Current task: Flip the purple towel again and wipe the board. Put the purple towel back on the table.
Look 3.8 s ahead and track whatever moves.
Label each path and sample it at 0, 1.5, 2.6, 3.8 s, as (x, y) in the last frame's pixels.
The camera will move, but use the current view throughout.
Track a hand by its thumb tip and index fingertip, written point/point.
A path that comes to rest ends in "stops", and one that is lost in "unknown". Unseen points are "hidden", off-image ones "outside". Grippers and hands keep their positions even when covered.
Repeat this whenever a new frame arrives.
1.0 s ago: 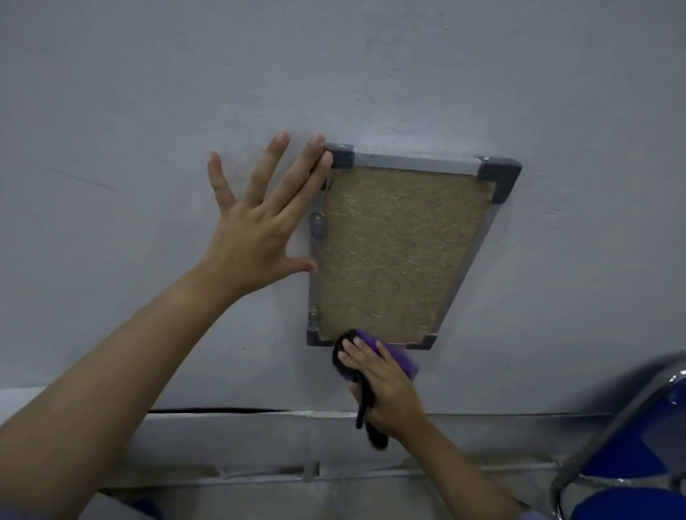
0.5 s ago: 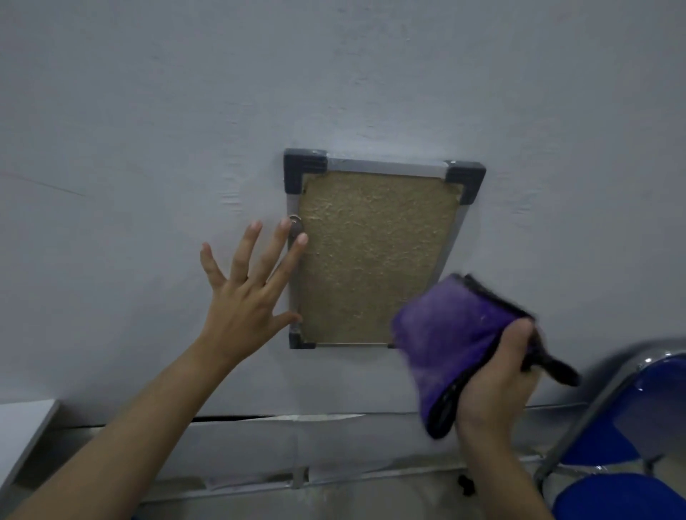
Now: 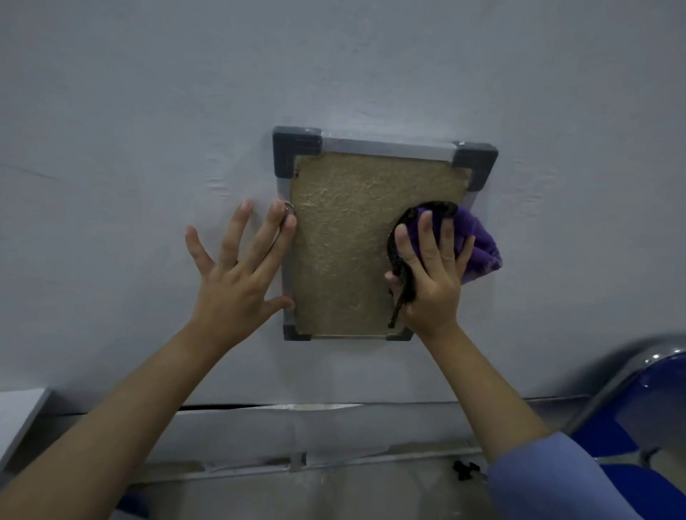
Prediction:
purple towel with black trim: (450, 244) (303, 452) outside outside
left hand: (289, 302)/(288, 212) (207, 400)/(275, 382) outside outside
right hand: (388, 260)/(404, 220) (345, 371)/(303, 387) (70, 490)/(63, 483) outside

